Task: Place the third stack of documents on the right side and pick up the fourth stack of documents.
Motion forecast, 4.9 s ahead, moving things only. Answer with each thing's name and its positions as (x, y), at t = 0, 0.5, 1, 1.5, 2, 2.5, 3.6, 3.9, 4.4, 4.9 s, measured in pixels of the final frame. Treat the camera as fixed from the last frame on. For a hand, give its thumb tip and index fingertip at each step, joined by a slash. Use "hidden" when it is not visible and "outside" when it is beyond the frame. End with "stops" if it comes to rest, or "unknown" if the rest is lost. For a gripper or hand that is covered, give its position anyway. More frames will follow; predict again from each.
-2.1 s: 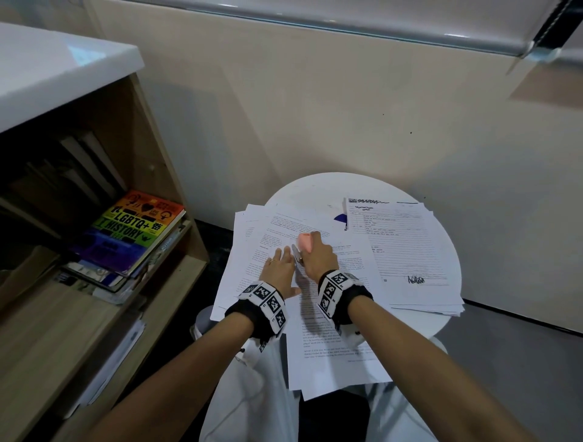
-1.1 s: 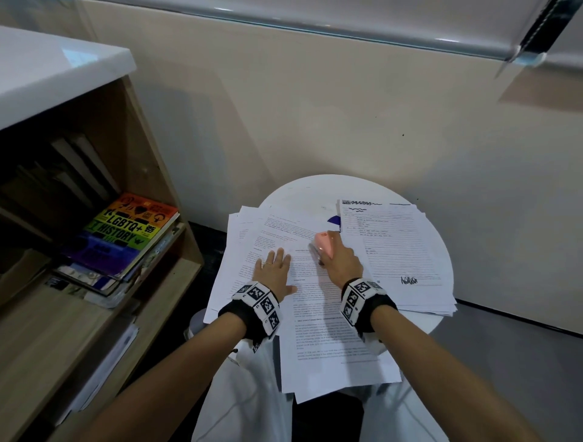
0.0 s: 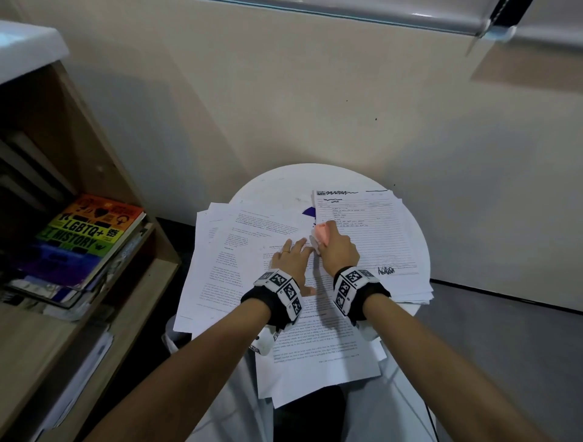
pink stapler: (322, 236) (314, 229) (330, 239) (294, 253) (277, 276) (283, 275) (345, 279) (340, 288) (368, 289) (367, 294)
stack of printed documents: (312, 324) (312, 322) (314, 317) (302, 312) (302, 312) (302, 312) (302, 312) (311, 311) (312, 312) (314, 300)
left hand: (312, 291)/(311, 247) (310, 291)/(309, 245) (314, 245)/(305, 234) (276, 247)/(275, 246) (154, 316)/(145, 313) (177, 319)/(175, 325) (267, 291)/(238, 273) (278, 295)/(245, 275) (277, 284)/(268, 292) (279, 272)/(268, 269)
right hand: (320, 241)/(327, 229) (317, 234)/(321, 219) (321, 244)/(330, 223) (290, 264)/(293, 233) (268, 275)/(275, 254) (275, 272)/(279, 254) (329, 283)/(337, 286) (324, 295)/(336, 292) (354, 291)/(369, 285) (351, 297)/(354, 280)

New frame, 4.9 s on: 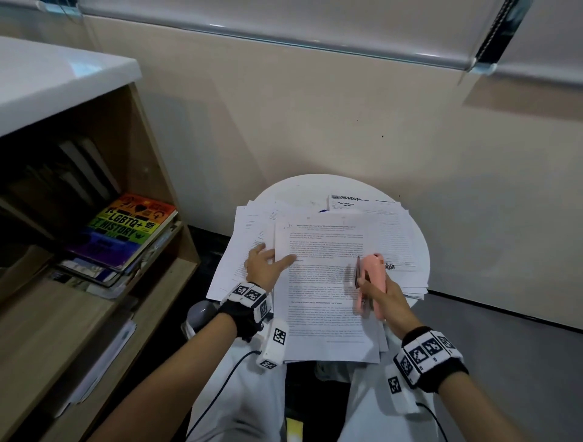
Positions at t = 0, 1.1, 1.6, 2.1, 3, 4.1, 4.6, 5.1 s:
pink stapler: (373, 278) (378, 225) (382, 216) (386, 196) (347, 195) (374, 128) (364, 196) (355, 202)
stack of printed documents: (326, 283) (336, 205) (336, 210) (326, 204) (299, 195) (294, 241) (294, 212) (288, 211)
left hand: (297, 255)/(286, 255) (295, 186)/(288, 171) (298, 176)/(295, 174) (287, 174)/(288, 164) (261, 162)/(264, 163) (261, 186)/(266, 195) (252, 155)/(259, 154) (258, 172)/(244, 157)
right hand: (358, 279)/(361, 268) (362, 231)/(379, 212) (363, 215)/(374, 199) (363, 192)/(368, 176) (331, 197)/(337, 183) (360, 111)/(361, 118) (350, 183)/(341, 186) (336, 198)/(342, 185)

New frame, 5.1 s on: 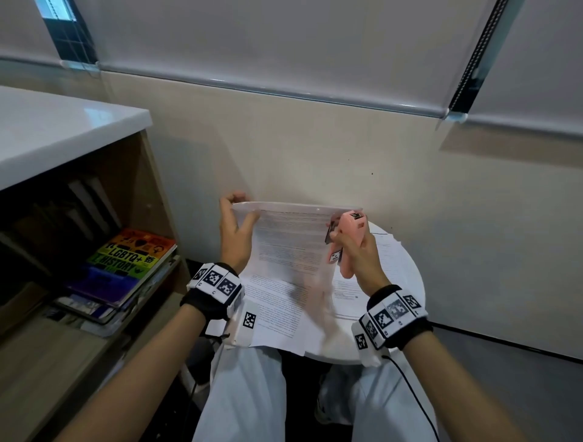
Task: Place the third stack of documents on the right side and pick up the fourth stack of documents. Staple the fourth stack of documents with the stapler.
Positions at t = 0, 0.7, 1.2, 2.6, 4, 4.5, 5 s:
pink stapler: (349, 237) (344, 219) (347, 226) (295, 165) (387, 267) (375, 293) (378, 294)
stack of printed documents: (287, 246) (291, 233) (289, 233) (283, 299) (365, 263) (361, 259) (361, 259)
stack of printed documents: (275, 314) (275, 314) (275, 314) (275, 314) (284, 280) (278, 279) (292, 286)
left hand: (259, 210)/(246, 197) (258, 193)/(253, 188) (260, 202)/(259, 205) (277, 217)/(285, 232) (263, 290)/(240, 272) (248, 272)/(239, 271) (255, 280)/(241, 259)
right hand: (331, 233)/(336, 221) (326, 218)/(338, 196) (329, 219)/(330, 216) (281, 155)/(279, 170) (378, 273)/(386, 277) (360, 286)/(366, 291) (367, 288)/(367, 292)

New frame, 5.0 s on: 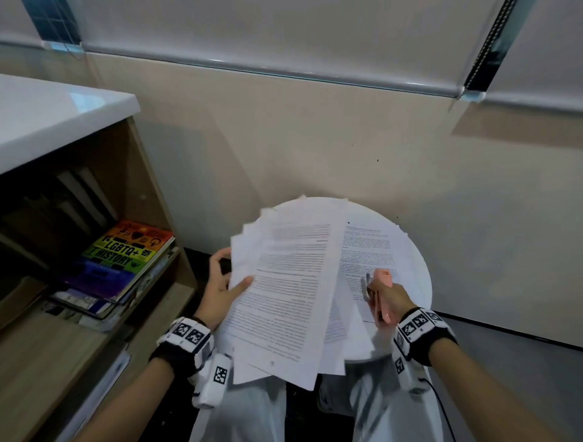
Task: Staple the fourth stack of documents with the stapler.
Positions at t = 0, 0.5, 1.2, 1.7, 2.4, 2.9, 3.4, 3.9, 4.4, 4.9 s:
pink stapler: (383, 290) (365, 266) (298, 289) (294, 281) (292, 276) (287, 277) (297, 280) (324, 286) (323, 285) (319, 279)
stack of printed documents: (287, 292) (323, 344) (320, 352) (322, 351) (323, 349) (323, 346) (321, 347) (318, 357) stops
left hand: (252, 278)/(237, 255) (274, 323)/(276, 313) (290, 306)/(288, 271) (290, 305)/(287, 268) (290, 306)/(281, 267) (290, 307)/(285, 272) (289, 308)/(282, 266) (298, 295)/(295, 282) (310, 304)/(302, 276) (311, 308)/(304, 278)
right hand: (370, 284)/(371, 288) (355, 271)/(363, 260) (297, 295)/(302, 276) (295, 290)/(300, 267) (292, 282)/(299, 270) (286, 283)/(286, 262) (293, 281)/(299, 268) (319, 290)/(324, 275) (317, 288)/(326, 275) (316, 285)/(324, 270)

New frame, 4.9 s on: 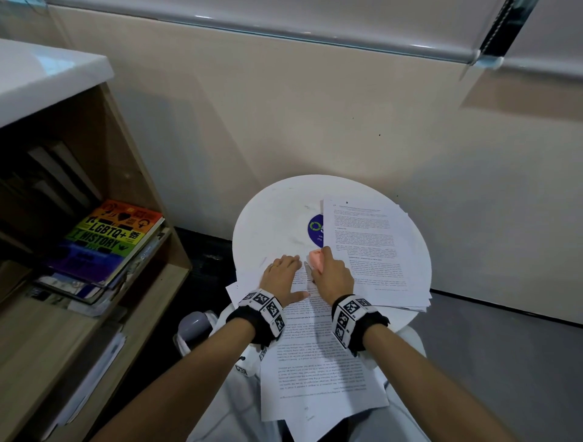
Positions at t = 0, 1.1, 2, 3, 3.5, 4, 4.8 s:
pink stapler: (316, 262) (317, 255) (357, 279) (357, 280) (356, 284) (350, 284) (363, 300)
stack of printed documents: (315, 344) (316, 341) (317, 338) (317, 338) (317, 338) (317, 338) (314, 330)
left hand: (308, 291)/(300, 260) (308, 290)/(299, 259) (306, 262)/(309, 260) (304, 275)/(313, 259) (192, 288)/(196, 288) (194, 325)/(191, 327) (252, 301)/(244, 291)
right hand: (314, 268)/(322, 252) (311, 261)/(317, 241) (348, 275)/(359, 267) (347, 275)/(359, 267) (341, 274)/(358, 268) (342, 278)/(349, 266) (345, 319)/(361, 319)

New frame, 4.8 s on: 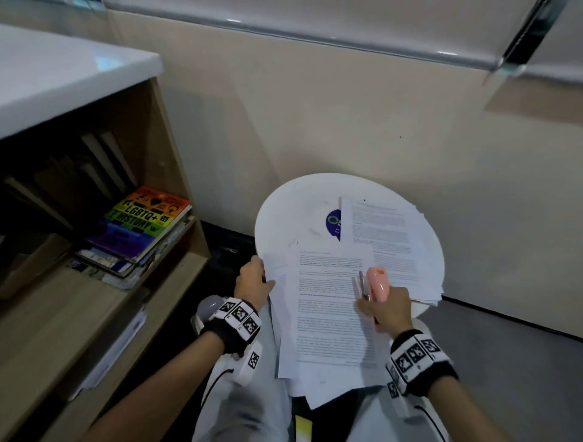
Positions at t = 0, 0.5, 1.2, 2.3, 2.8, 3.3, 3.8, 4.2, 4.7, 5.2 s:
pink stapler: (377, 288) (379, 276) (384, 270) (421, 269) (390, 245) (375, 261) (391, 240) (382, 199) (376, 192) (382, 117)
stack of printed documents: (328, 314) (320, 306) (314, 303) (338, 310) (330, 303) (329, 310) (328, 257) (325, 196) (326, 199) (325, 248)
left hand: (272, 282)/(265, 272) (275, 255)/(278, 253) (285, 249)/(289, 238) (306, 247)/(301, 242) (304, 255)/(294, 225) (297, 281)/(263, 269) (294, 223)/(291, 213) (292, 183)/(283, 165) (294, 166)/(292, 161) (304, 190)/(315, 187)
right hand: (359, 305)/(374, 305) (343, 291)/(370, 289) (359, 283)/(377, 282) (393, 278)/(407, 274) (369, 258)/(380, 247) (359, 284)/(372, 273) (364, 248)/(371, 242) (354, 212)/(372, 189) (351, 209)/(363, 188) (356, 109)/(364, 103)

